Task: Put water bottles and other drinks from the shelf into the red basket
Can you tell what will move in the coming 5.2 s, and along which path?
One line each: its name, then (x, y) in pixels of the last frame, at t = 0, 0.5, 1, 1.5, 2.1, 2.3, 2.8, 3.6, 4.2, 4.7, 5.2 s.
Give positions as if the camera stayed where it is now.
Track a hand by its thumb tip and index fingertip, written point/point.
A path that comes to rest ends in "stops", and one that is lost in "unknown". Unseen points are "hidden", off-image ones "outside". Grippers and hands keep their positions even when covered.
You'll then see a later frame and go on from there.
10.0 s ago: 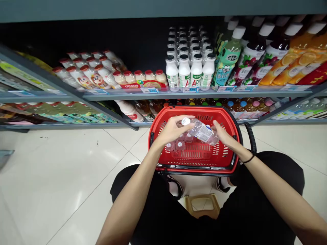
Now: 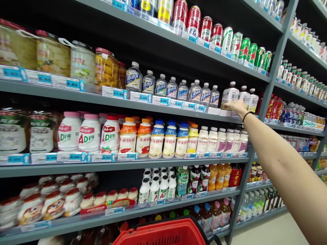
fruit tea bottle with white and yellow label: hidden hidden (240, 80) (208, 146) outside outside outside outside outside outside outside

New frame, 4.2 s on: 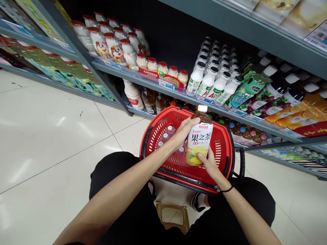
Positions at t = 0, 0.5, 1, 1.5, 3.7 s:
fruit tea bottle with white and yellow label: (199, 138) (202, 144) (201, 154) (202, 139) (208, 163)
left hand: (199, 119)/(203, 122) (206, 135)/(206, 124) (210, 142)/(211, 125) (197, 117)/(194, 124) (212, 166)/(211, 160)
right hand: (197, 152)/(199, 141) (205, 156)/(197, 145) (214, 147)/(191, 153) (219, 142)/(187, 149) (239, 158)/(237, 157)

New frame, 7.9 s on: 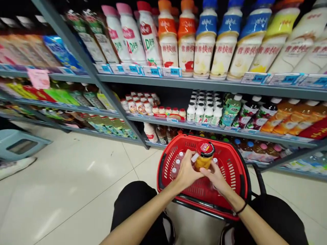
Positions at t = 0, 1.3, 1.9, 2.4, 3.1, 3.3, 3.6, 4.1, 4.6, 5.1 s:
glass jar of yellow fruit with red lid: (204, 157) (210, 192) (210, 198) (191, 164) (191, 162) (192, 161) (192, 160) (194, 159) (198, 157) (211, 163)
left hand: (207, 171)/(201, 158) (223, 213)/(204, 177) (224, 212)/(206, 182) (191, 146)/(187, 145) (183, 144)/(189, 146) (179, 140)/(190, 143) (175, 139)/(190, 142) (172, 143)/(190, 143) (184, 146)/(188, 144) (212, 159)/(205, 154)
right hand: (201, 169)/(201, 159) (208, 196)/(196, 175) (206, 191)/(196, 171) (197, 188)/(189, 171) (204, 169)/(188, 183) (203, 174)/(193, 176) (199, 187)/(201, 161) (211, 177)/(208, 167) (203, 181)/(208, 159) (223, 176)/(223, 169)

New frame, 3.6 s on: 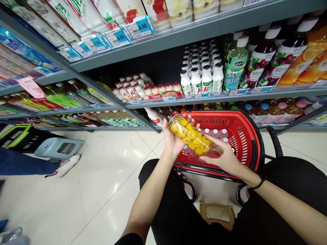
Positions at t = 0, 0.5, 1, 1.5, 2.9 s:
glass jar of yellow fruit with red lid: (190, 135) (191, 133) (197, 130) (215, 134) hidden
left hand: (165, 116)/(186, 117) (160, 120)/(185, 118) (177, 121)/(184, 119) (216, 130)/(208, 126) unknown
right hand: (201, 159)/(201, 134) (214, 148)/(208, 139) (205, 153)/(208, 130) (230, 144)/(229, 138) (248, 137)/(244, 137)

